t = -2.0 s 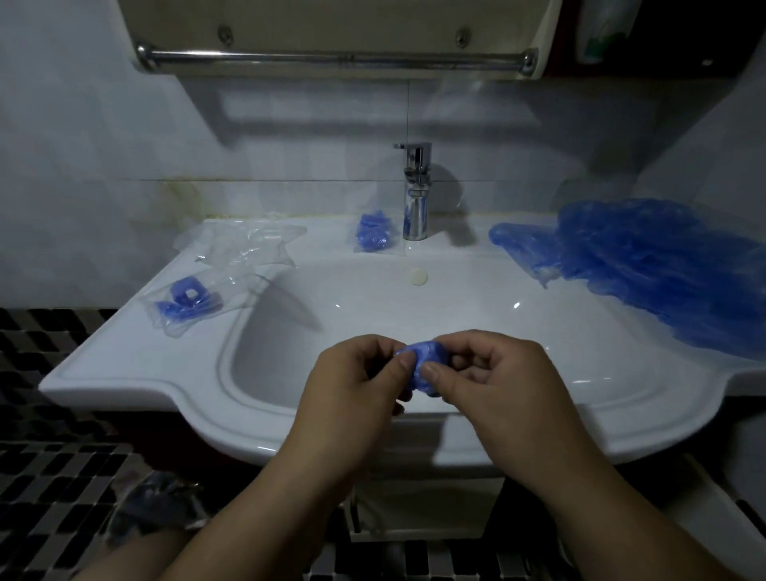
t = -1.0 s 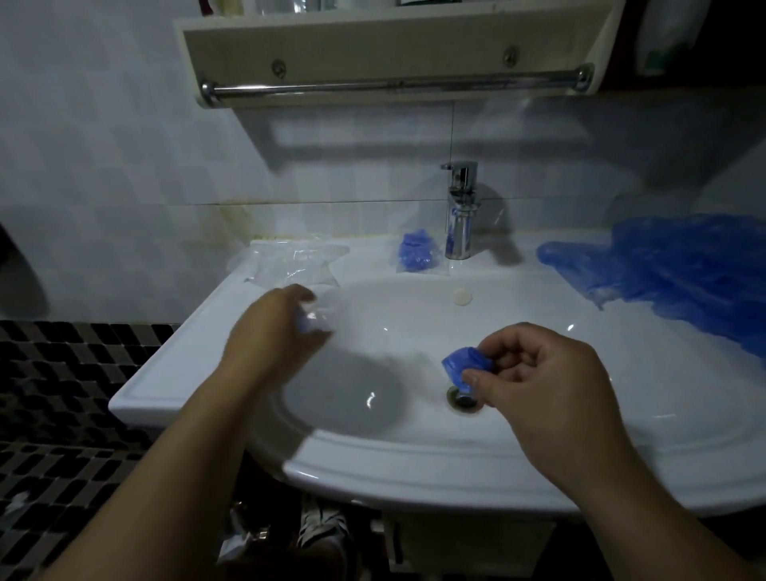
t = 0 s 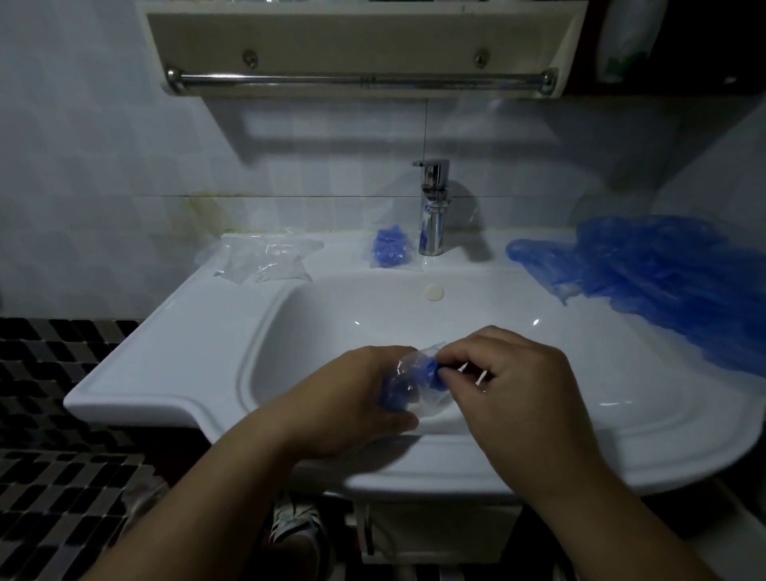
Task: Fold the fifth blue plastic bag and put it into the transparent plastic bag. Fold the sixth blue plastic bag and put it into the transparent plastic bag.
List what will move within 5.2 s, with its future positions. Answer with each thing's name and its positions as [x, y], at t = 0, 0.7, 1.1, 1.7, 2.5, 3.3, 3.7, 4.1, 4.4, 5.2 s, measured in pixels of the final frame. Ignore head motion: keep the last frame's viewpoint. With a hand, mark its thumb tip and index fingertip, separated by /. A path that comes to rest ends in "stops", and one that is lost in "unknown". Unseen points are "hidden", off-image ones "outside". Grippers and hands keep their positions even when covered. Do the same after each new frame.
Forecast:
transparent zip bag with blue contents: [407, 386] [412, 396] [331, 325] [210, 334] stops
thin blue plastic bag: hidden hidden hidden hidden hidden [669, 238] [667, 239] [553, 352] [503, 359] [517, 388]
left hand: [421, 419]/[437, 386] [431, 417]/[441, 390] [328, 333]/[334, 301] [367, 329]/[332, 256] [502, 323]/[473, 272] [471, 322]/[469, 301] [479, 292]/[469, 276] [517, 339]/[491, 290] [465, 322]/[464, 322] [486, 347]/[483, 333]
right hand: [439, 373]/[430, 362] [440, 432]/[384, 399] [422, 386]/[412, 388] [444, 379]/[430, 372] [696, 329]/[698, 322] [682, 235]/[702, 208] [682, 201]/[677, 200] [657, 293]/[588, 264] [627, 278]/[550, 295] [594, 354]/[564, 313]

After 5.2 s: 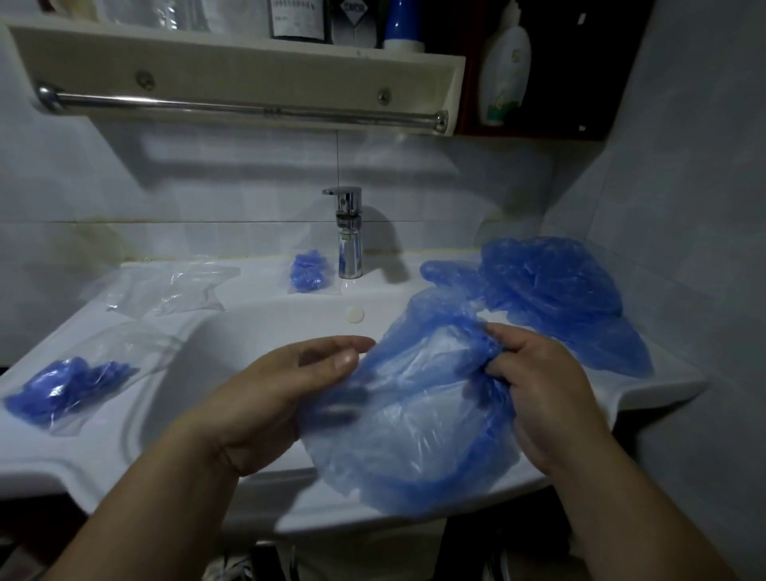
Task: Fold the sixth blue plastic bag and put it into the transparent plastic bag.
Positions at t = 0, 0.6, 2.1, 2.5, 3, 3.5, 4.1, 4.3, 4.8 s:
thin blue plastic bag: [413, 407] [413, 420] [432, 479] [412, 498] [418, 448] [402, 450] [429, 453] [429, 454] [472, 427]
left hand: [372, 374]/[382, 357] [371, 376]/[387, 380] [373, 481]/[375, 467] [364, 527]/[372, 491] [368, 462]/[355, 450] [370, 422]/[341, 389] [418, 447]/[412, 436] [400, 447]/[393, 471] [381, 483]/[403, 469]
right hand: [483, 367]/[454, 332] [473, 371]/[440, 342] [493, 444]/[471, 438] [506, 502]/[444, 467] [469, 462]/[456, 437] [471, 399]/[456, 387] [473, 399]/[458, 381] [474, 389]/[475, 393] [374, 440]/[360, 450]

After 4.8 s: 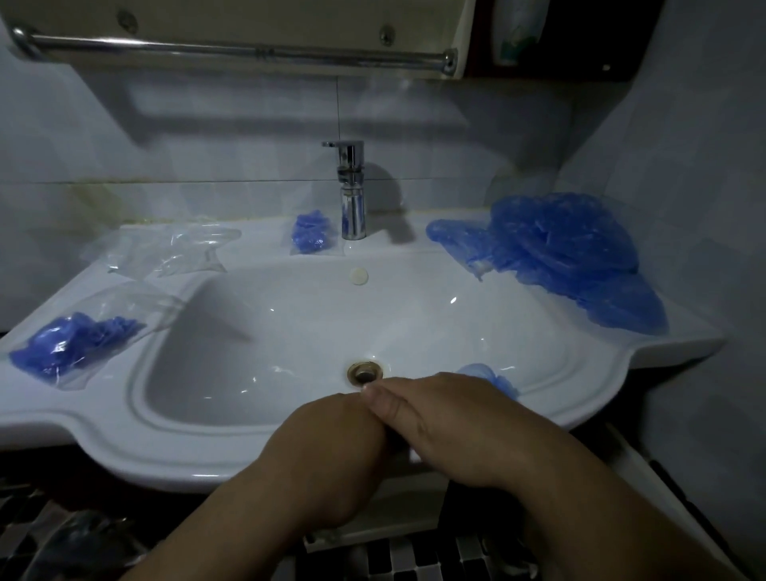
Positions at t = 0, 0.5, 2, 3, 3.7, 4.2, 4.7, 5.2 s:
thin blue plastic bag: [476, 381] [409, 423] [401, 406] [414, 413] [400, 426] [411, 430] [419, 419] [395, 421]
left hand: [383, 436]/[406, 423] [421, 431]/[381, 433] [349, 401]/[340, 388] [428, 490]/[420, 375] [404, 490]/[384, 417] [421, 477]/[407, 442] [399, 414]/[397, 422] [365, 393]/[363, 365]
right hand: [374, 390]/[362, 404] [448, 420]/[420, 385] [458, 377]/[452, 366] [455, 368]/[459, 357] [412, 473]/[409, 380] [420, 470]/[410, 369] [454, 414]/[445, 392] [419, 387]/[430, 391]

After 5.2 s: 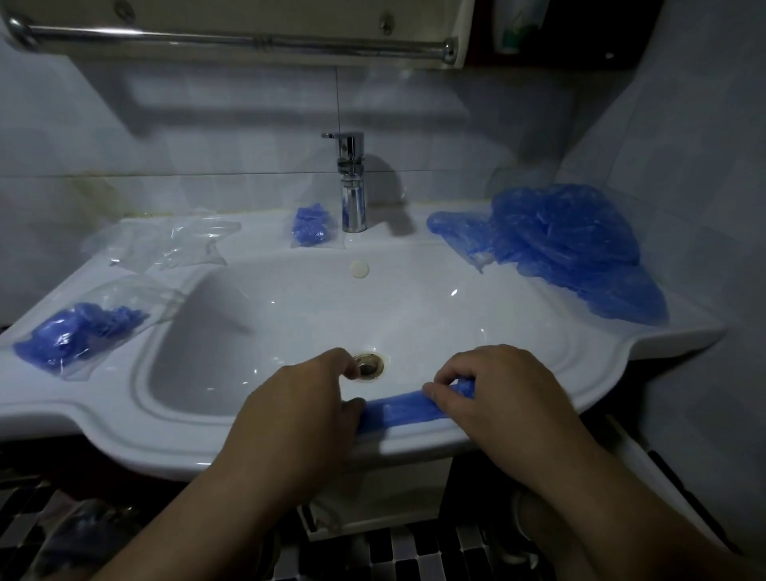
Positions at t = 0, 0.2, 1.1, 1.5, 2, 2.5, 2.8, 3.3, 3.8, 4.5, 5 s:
thin blue plastic bag: [395, 411] [381, 413] [488, 387] [406, 410] [424, 403] [440, 455] [440, 458] [431, 435] [434, 436] [425, 415] [419, 404]
left hand: [365, 383]/[363, 356] [327, 379]/[334, 361] [408, 499]/[418, 390] [412, 511]/[412, 375] [391, 419]/[419, 398] [397, 412]/[417, 411] [422, 431]/[408, 409] [439, 412]/[431, 409] [425, 424]/[425, 406] [420, 415]/[426, 416] [410, 443]/[426, 443]
right hand: [419, 378]/[430, 382] [420, 378]/[428, 382] [368, 481]/[363, 366] [425, 458]/[411, 369] [446, 408]/[442, 413] [430, 424]/[410, 412] [442, 469]/[428, 454] [434, 449]/[460, 453] [437, 456]/[424, 431] [427, 416]/[433, 397] [435, 432]/[428, 434]

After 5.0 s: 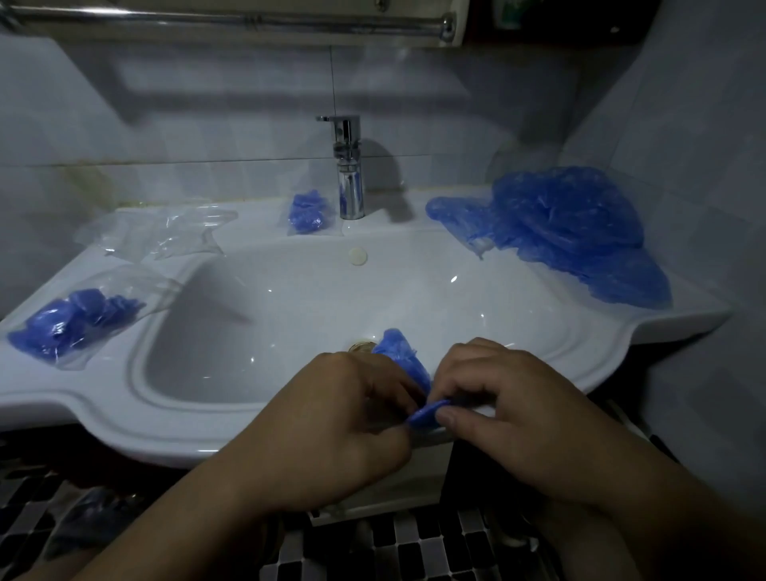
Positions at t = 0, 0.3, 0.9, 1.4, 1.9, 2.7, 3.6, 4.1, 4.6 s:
transparent zip bag with blue contents: [84, 316] [84, 316] [84, 316] [84, 316] [84, 316] [84, 316] [84, 316] [84, 316] [110, 307]
thin blue plastic bag: [416, 389] [417, 389] [420, 393] [412, 386] [415, 389] [420, 397] [416, 383] [351, 316] [284, 334]
left hand: [407, 428]/[424, 428] [423, 395]/[415, 391] [437, 428]/[427, 420] [422, 387]/[414, 396] [419, 392]/[414, 374] [431, 397]/[402, 404] [403, 380]/[412, 373] [331, 318]/[346, 331] [132, 301]/[72, 277]
right hand: [432, 417]/[426, 420] [422, 395]/[422, 380] [433, 426]/[430, 419] [417, 398]/[413, 395] [423, 384]/[432, 405] [421, 409]/[408, 400] [407, 397]/[405, 373] [339, 323]/[346, 308] [285, 338]/[283, 329]

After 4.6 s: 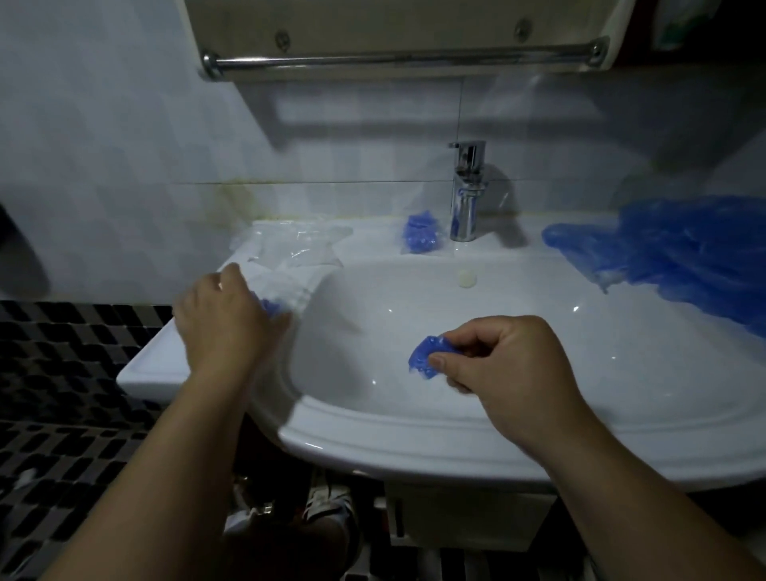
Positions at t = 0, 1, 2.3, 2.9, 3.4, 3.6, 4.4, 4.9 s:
transparent zip bag with blue contents: [266, 309] [455, 352] [475, 380] [502, 407] [518, 416] [520, 416] [501, 462] [506, 479]
thin blue plastic bag: [430, 355] [529, 320] [481, 341] [490, 371] [508, 371] [509, 371] [512, 405] [517, 418]
left hand: [279, 306]/[236, 281] [464, 347]/[464, 340] [458, 317]/[478, 350] [513, 402]/[506, 375] [472, 322]/[475, 333] [466, 327]/[477, 337] [481, 352]/[490, 365] [494, 365]/[502, 376]
right hand: [427, 358]/[431, 350] [540, 323]/[524, 298] [520, 353]/[507, 330] [542, 328]/[536, 337] [542, 331]/[542, 339] [541, 326]/[543, 335] [506, 368]/[504, 358] [503, 371]/[501, 373]

